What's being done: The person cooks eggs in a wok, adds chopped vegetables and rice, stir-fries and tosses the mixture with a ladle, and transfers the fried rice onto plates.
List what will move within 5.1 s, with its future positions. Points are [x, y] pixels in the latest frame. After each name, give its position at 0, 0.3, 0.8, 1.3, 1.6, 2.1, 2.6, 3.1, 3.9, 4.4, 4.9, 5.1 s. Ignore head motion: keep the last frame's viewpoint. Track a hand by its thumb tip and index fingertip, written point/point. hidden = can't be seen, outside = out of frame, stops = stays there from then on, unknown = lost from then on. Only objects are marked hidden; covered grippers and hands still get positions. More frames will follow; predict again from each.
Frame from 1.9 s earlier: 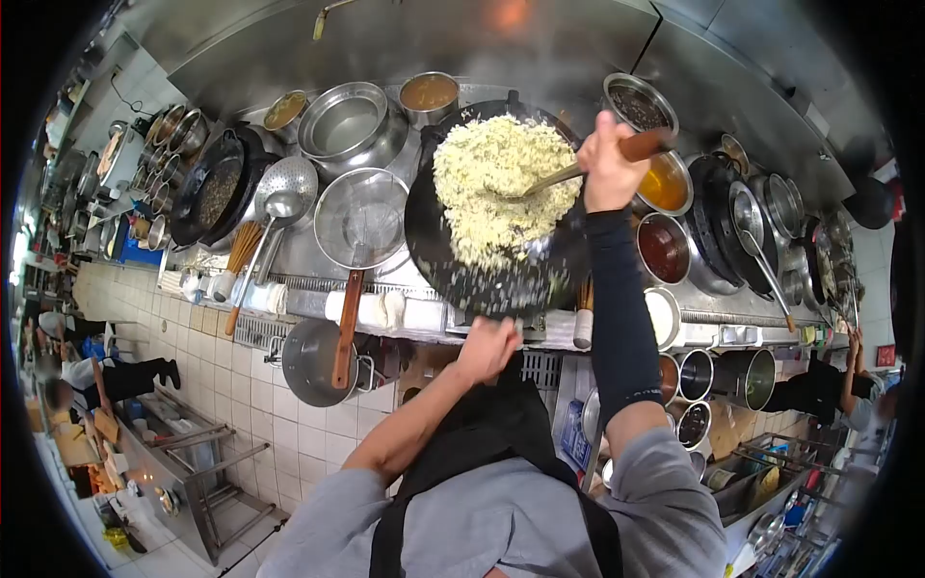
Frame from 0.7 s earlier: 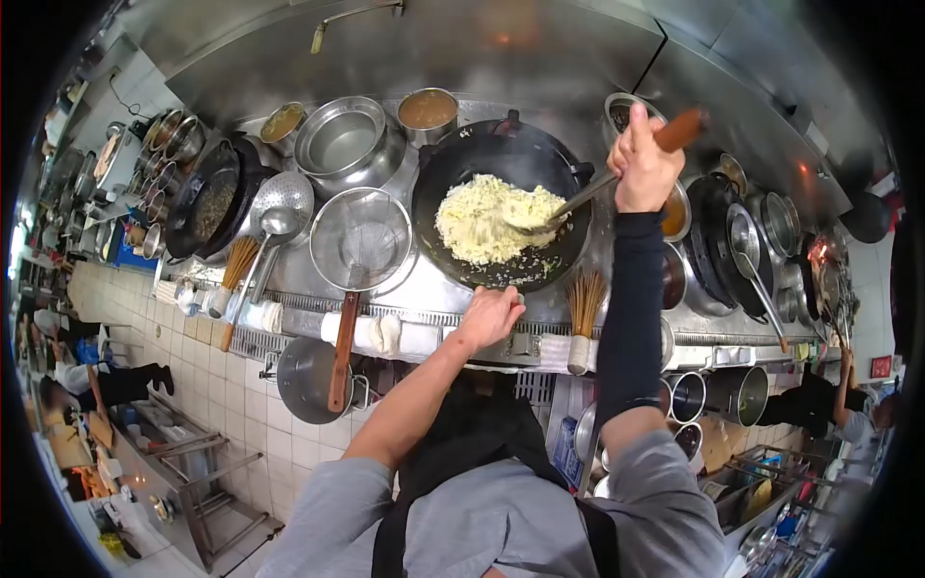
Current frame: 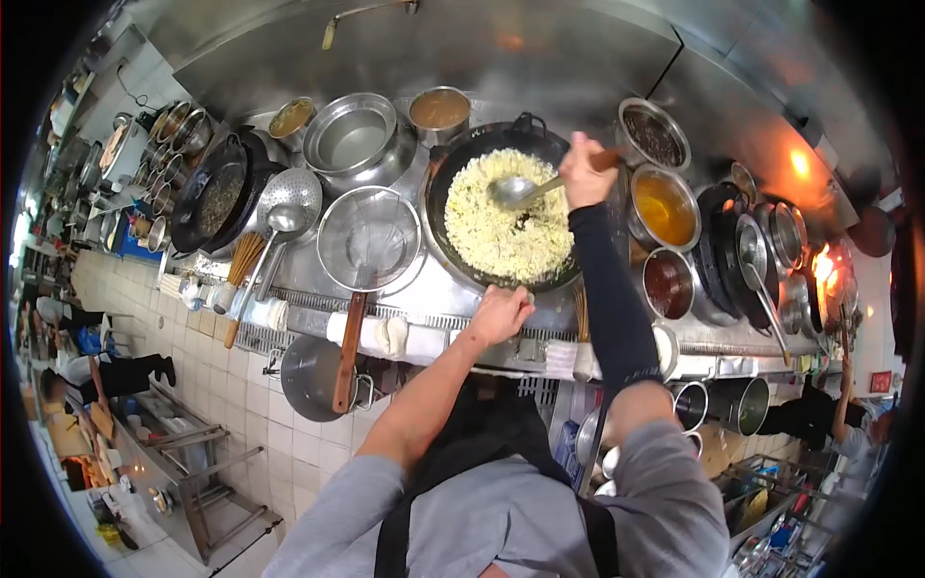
black wok: [509, 210] [508, 210] [506, 209] [511, 211] [511, 213] [517, 215] [503, 262] [503, 260] [504, 290] [509, 243] [513, 207] [511, 210]
steel ladle with wooden grip: [549, 185] [554, 175] [511, 212] [541, 223] [547, 235] [583, 216] [555, 257] [571, 261] [597, 242] [600, 215] [592, 200] [574, 193]
egg fried rice: [506, 220] [508, 221] [491, 227] [503, 223] [508, 219] [519, 215] [500, 259] [510, 254] [514, 223] [521, 215] [507, 214] [510, 216]
left hand: [531, 308]/[522, 304] [531, 311]/[521, 307] [530, 309]/[521, 305] [532, 310]/[522, 307] [530, 310]/[521, 307] [531, 310]/[521, 307] [542, 336]/[528, 333] [536, 339]/[523, 337] [524, 393]/[512, 390] [528, 343]/[516, 340] [532, 308]/[522, 306] [533, 309]/[522, 306]
right hand: [575, 125]/[571, 156] [577, 122]/[581, 147] [530, 138]/[539, 174] [570, 185]/[572, 214] [580, 215]/[580, 238] [600, 177]/[607, 201] [566, 166]/[580, 200] [608, 156]/[615, 198] [655, 161]/[653, 200] [647, 133]/[655, 172] [631, 142]/[628, 168] [600, 108]/[604, 135]

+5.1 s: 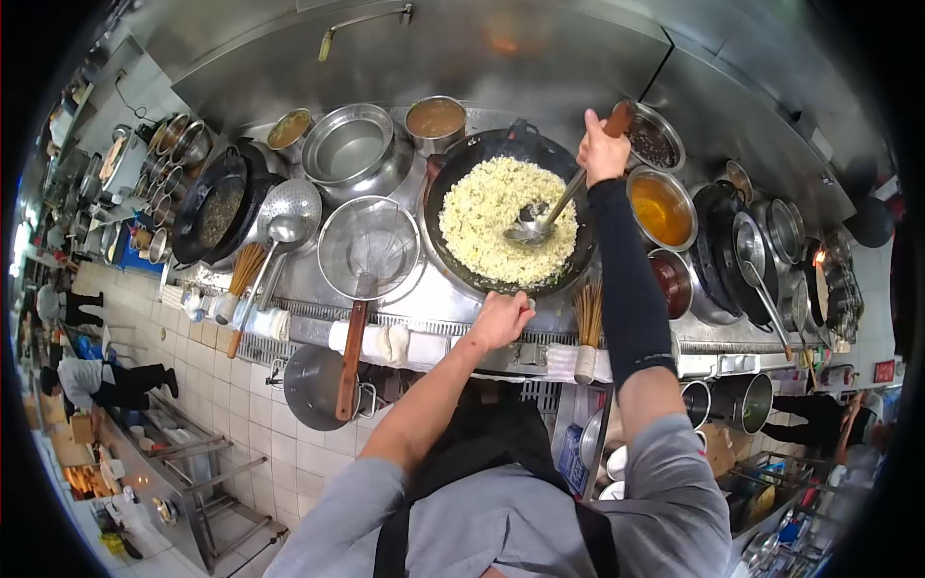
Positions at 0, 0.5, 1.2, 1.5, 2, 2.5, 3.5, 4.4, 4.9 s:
black wok: [507, 215] [509, 214] [508, 214] [508, 215] [511, 214] [505, 214] [500, 272] [512, 213] [518, 212]
steel ladle with wooden grip: [568, 197] [543, 182] [529, 214] [560, 227] [579, 225] [537, 218] [573, 225] [549, 281] [542, 308]
left hand: [532, 312]/[521, 310] [531, 312]/[521, 307] [531, 311]/[522, 307] [531, 313]/[522, 310] [530, 314]/[522, 312] [528, 312]/[520, 308] [510, 393]/[501, 390] [522, 313]/[514, 310] [519, 307]/[513, 303]
right hand: [591, 112]/[596, 138] [551, 126]/[554, 152] [542, 133]/[555, 165] [593, 177]/[593, 209] [621, 184]/[620, 213] [556, 163]/[561, 190] [624, 162]/[626, 199] [541, 327]/[558, 301] [684, 519]/[700, 509]

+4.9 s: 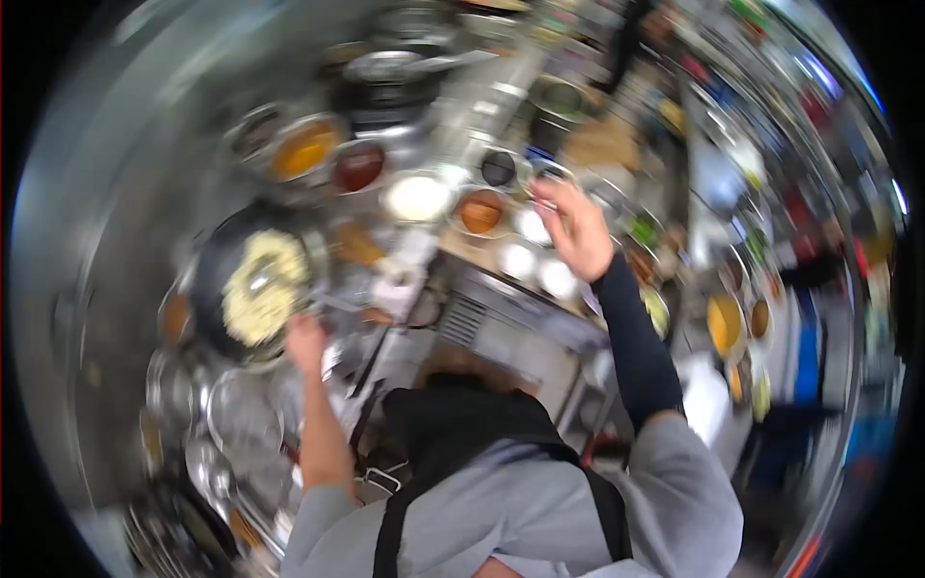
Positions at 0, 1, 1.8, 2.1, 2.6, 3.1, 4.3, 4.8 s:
steel ladle with wooden grip: [321, 296] [299, 308] [250, 326] [265, 310] [321, 282] [321, 282] [244, 278] [280, 293]
red pot-holder cloth: [303, 321] hidden [305, 337] [305, 337] [305, 337] [305, 337] [290, 346] [295, 342]
seasoning bottle: hidden [726, 260] [292, 261] [286, 263] [626, 182] [687, 275] hidden hidden
left hand: [310, 317]/[309, 321] [300, 317]/[288, 317] [262, 359]/[266, 355] [289, 335]/[292, 336] [451, 350]/[449, 349] [481, 312]/[478, 316] [300, 313]/[301, 323] [303, 310]/[307, 322]
right hand: [546, 210]/[537, 186] [712, 250]/[726, 240] [297, 279]/[305, 251] [287, 285]/[293, 255] [599, 190]/[627, 164] [674, 268]/[691, 273] [258, 276]/[262, 283] [351, 296]/[331, 279]

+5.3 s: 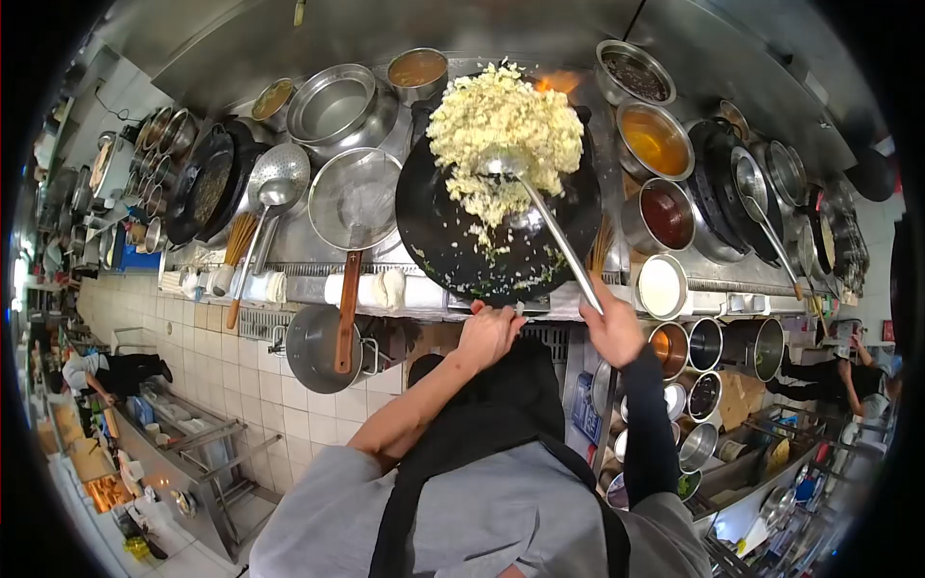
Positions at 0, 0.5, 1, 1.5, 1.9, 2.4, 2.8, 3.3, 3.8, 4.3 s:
black wok: [497, 214] [497, 188] [502, 153] [497, 191] [499, 213] [500, 183] [503, 151] stops
steel ladle with wooden grip: [555, 231] [579, 208] [538, 176] [565, 255] [563, 232] [571, 211] [550, 123] [555, 99] [506, 126] [544, 141]
red pot-holder cloth: hidden hidden hidden hidden [475, 307] [480, 261] [484, 229] [484, 228] [500, 248] [500, 248]
egg fried rice: [504, 137] [497, 139] [499, 157] [498, 195] [509, 144] [497, 153] [498, 152] [498, 156] [488, 158] [496, 156]
left hand: [521, 314]/[508, 316] [516, 291]/[504, 290] [519, 239]/[506, 244] [530, 253]/[514, 261] [519, 323]/[504, 322] [516, 288]/[502, 288] [522, 240]/[508, 243] [520, 234]/[509, 239] [486, 243]/[469, 221] [340, 310]/[343, 311]
right hand: [588, 309]/[593, 277] [606, 305]/[605, 282] [538, 225]/[542, 226] [628, 343]/[620, 301] [607, 319]/[610, 277] [614, 295]/[597, 272] [574, 54]/[583, 81] [560, 41]/[566, 66] [503, 65]/[522, 93] [580, 96]/[593, 121]

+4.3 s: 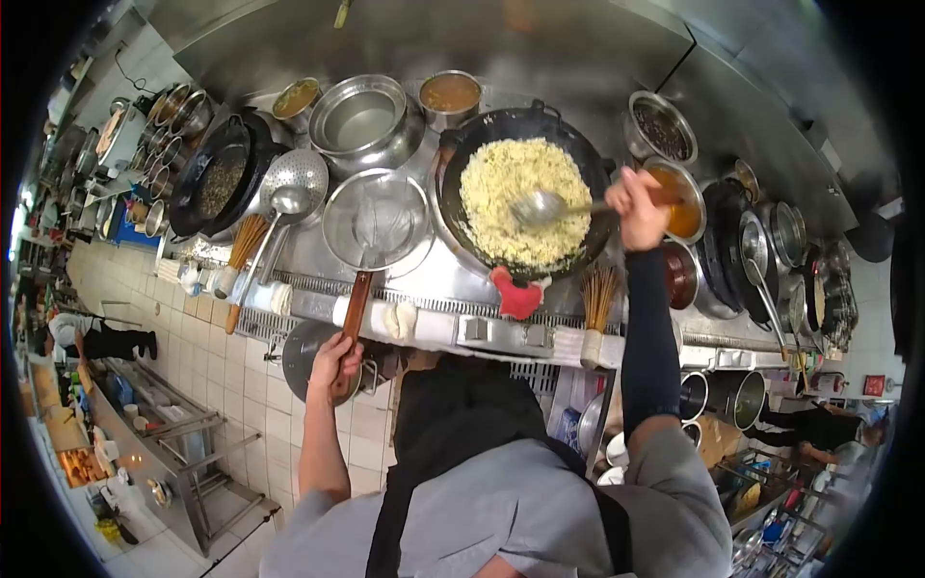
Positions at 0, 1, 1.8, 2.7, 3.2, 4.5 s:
black wok: [523, 195] [523, 195] [523, 195] [521, 237] [519, 224] [530, 192]
steel ladle with wooden grip: [582, 208] [542, 213] [630, 232] [587, 244] [584, 260] [552, 267]
mesh strainer with wooden handle: [374, 230] [341, 200] [374, 230] stops
red pot-holder cloth: [516, 295] [516, 295] [516, 295] hidden hidden [495, 273]
egg fried rice: [523, 202] [514, 200] [538, 204] [520, 243] [521, 232] [520, 196]
left hand: [351, 338]/[354, 338] [328, 322]/[331, 322] [439, 285]/[434, 270] [563, 311]/[547, 315] [547, 329]/[535, 326] [528, 293]/[515, 292]
right hand: [627, 172]/[634, 199] [588, 166]/[591, 197] [645, 192]/[646, 221] [607, 144]/[618, 172] [606, 184]/[610, 212] [550, 334]/[568, 301]

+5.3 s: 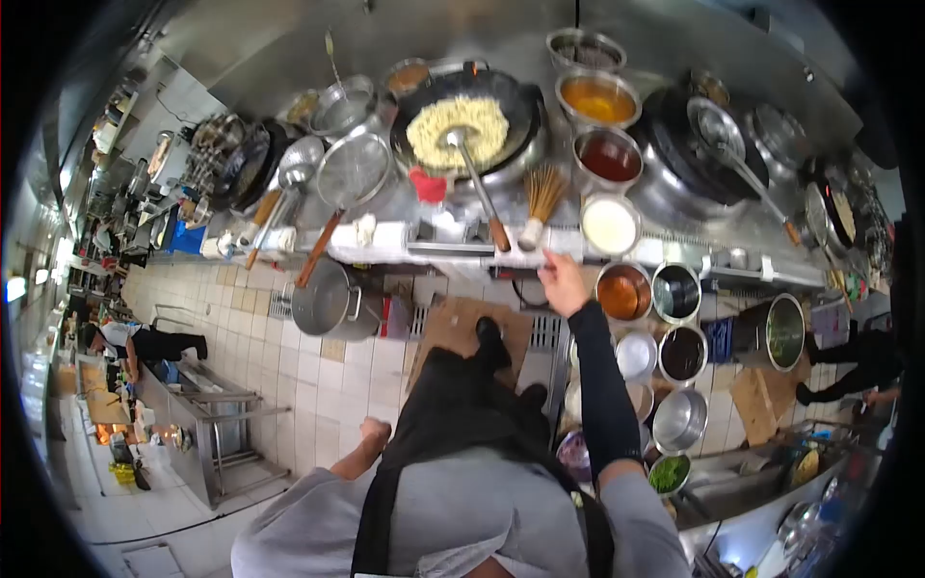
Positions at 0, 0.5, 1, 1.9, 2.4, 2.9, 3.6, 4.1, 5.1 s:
black wok: [462, 124] [462, 124] [458, 128] [446, 138] [449, 129] stops
steel ladle with wooden grip: [478, 185] [466, 176] [474, 148] [440, 168] [423, 86] [441, 120] [446, 167] [488, 146] [426, 42]
red pot-holder cloth: [428, 185] [428, 185] [415, 172] hidden hidden hidden [410, 169] stops
egg fried rice: [457, 131] [457, 131] [455, 134] [439, 148] [446, 135] [447, 120] [455, 124] [462, 128] [453, 132]
left hand: [380, 425]/[371, 422] [389, 286]/[386, 280] [440, 178]/[436, 183] [434, 173]/[430, 177] [436, 178]/[431, 180] [450, 177]/[443, 181] [438, 177]/[432, 171] [440, 176]/[436, 178] [444, 176]/[437, 181]
right hand: [541, 271]/[544, 251] [501, 224]/[504, 206] [479, 184]/[490, 169] [468, 203]/[468, 187] [437, 146]/[455, 122] [446, 142]/[449, 147] [471, 201]/[468, 181] [504, 180]/[507, 161] [434, 91]/[447, 81]

